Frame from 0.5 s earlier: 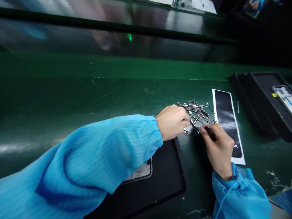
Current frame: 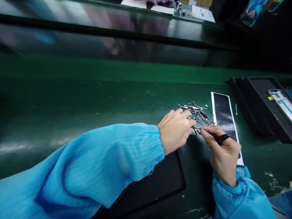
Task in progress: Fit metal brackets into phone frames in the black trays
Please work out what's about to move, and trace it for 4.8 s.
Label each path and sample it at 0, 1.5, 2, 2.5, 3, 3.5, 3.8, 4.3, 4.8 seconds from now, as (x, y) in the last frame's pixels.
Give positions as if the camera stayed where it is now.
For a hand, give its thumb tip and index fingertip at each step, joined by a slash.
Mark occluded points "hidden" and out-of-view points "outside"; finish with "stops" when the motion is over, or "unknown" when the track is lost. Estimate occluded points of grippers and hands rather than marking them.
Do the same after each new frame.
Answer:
black tweezers: (218, 139) (222, 142) (220, 141) (226, 149) (227, 146) (226, 148) (224, 150) (215, 138) (220, 150)
thin metal bracket: (195, 130) (199, 142) (195, 145) (192, 147) (198, 146) (196, 142) (197, 139) (186, 139) (182, 145)
left hand: (190, 130)/(192, 130) (199, 139)/(195, 148) (198, 140)/(196, 146) (199, 144)/(197, 147) (193, 145)/(194, 148) (196, 142)/(199, 139) (194, 143)/(199, 140) (190, 140)/(191, 133) (183, 147)/(185, 139)
right hand: (202, 132)/(200, 132) (200, 138)/(200, 142) (201, 136)/(201, 142) (203, 139)/(201, 145) (205, 138)/(204, 144) (202, 139)/(200, 146) (199, 140)/(197, 146) (202, 134)/(202, 134) (200, 140)/(198, 139)

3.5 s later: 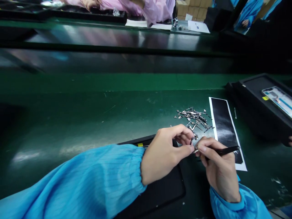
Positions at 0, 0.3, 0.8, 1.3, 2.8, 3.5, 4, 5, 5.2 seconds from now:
black tweezers: (221, 151) (220, 154) (213, 142) (217, 154) outside (267, 183) (264, 183) (270, 182) (268, 181)
thin metal bracket: (193, 146) (194, 143) (183, 144) (180, 149) hidden hidden hidden (223, 167) (224, 167)
left hand: (193, 146)/(195, 143) (191, 147)/(196, 144) (187, 144)/(187, 138) (181, 152)/(182, 143) (226, 168)/(225, 178) (228, 170)/(217, 174) (226, 173)/(219, 175) (219, 166)/(229, 174) (219, 167)/(231, 175)
right hand: (199, 144)/(198, 150) (196, 145)/(195, 151) (201, 138)/(201, 138) (198, 145)/(196, 144) (275, 195)/(269, 197) (245, 172)/(240, 170) (243, 174)/(236, 170) (247, 175)/(250, 173) (246, 173)/(248, 171)

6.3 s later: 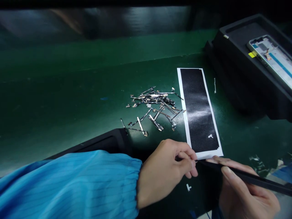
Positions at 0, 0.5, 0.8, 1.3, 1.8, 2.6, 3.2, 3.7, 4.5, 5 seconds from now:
black tweezers: (246, 177) (247, 178) (250, 177) outside hidden hidden outside outside outside outside
left hand: (194, 165)/(201, 171) (193, 166)/(199, 172) (192, 167)/(198, 172) (155, 210)/outside unknown
right hand: (221, 168)/(224, 163) (221, 169)/(225, 167) (227, 165)/(230, 162) unknown

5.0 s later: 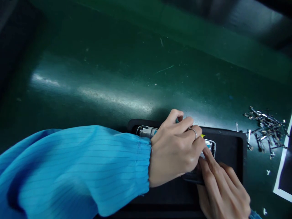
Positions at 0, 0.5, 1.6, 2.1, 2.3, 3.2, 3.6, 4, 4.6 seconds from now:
black tweezers: (194, 178) (195, 180) (194, 177) (197, 178) (196, 175) (198, 174) (196, 174) (196, 172) (198, 170)
left hand: (200, 136)/(194, 147) (198, 137)/(193, 148) (197, 138)/(192, 148) (196, 138)/(193, 146) (197, 138)/(192, 146) (198, 134)/(190, 141) (196, 133)/(188, 143) (193, 133)/(190, 141) (189, 131)/(185, 142)
right hand: (205, 177)/(197, 160) (208, 174)/(198, 164) (204, 174)/(197, 158) (205, 173)/(197, 159) (205, 172)/(197, 158) (206, 170)/(196, 159) (205, 172)/(197, 158) (205, 170)/(197, 158) (206, 166)/(199, 154)

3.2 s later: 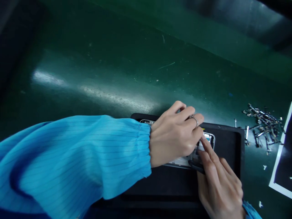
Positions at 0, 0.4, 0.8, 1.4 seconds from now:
left hand: (198, 127)/(190, 135) (196, 127)/(188, 137) (194, 127)/(190, 135) (189, 125)/(185, 136)

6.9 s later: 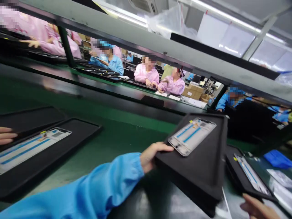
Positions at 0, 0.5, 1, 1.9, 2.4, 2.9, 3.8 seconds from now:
black foam tray: (196, 152) hidden hidden (168, 188) stops
silver phone frame with blue strips: (192, 136) hidden hidden (151, 193) stops
black tweezers: hidden (202, 181) (185, 174) (204, 174) (208, 175) (206, 172) outside
thin metal bracket: hidden hidden hidden (193, 169) (191, 166) (192, 177) (196, 218)

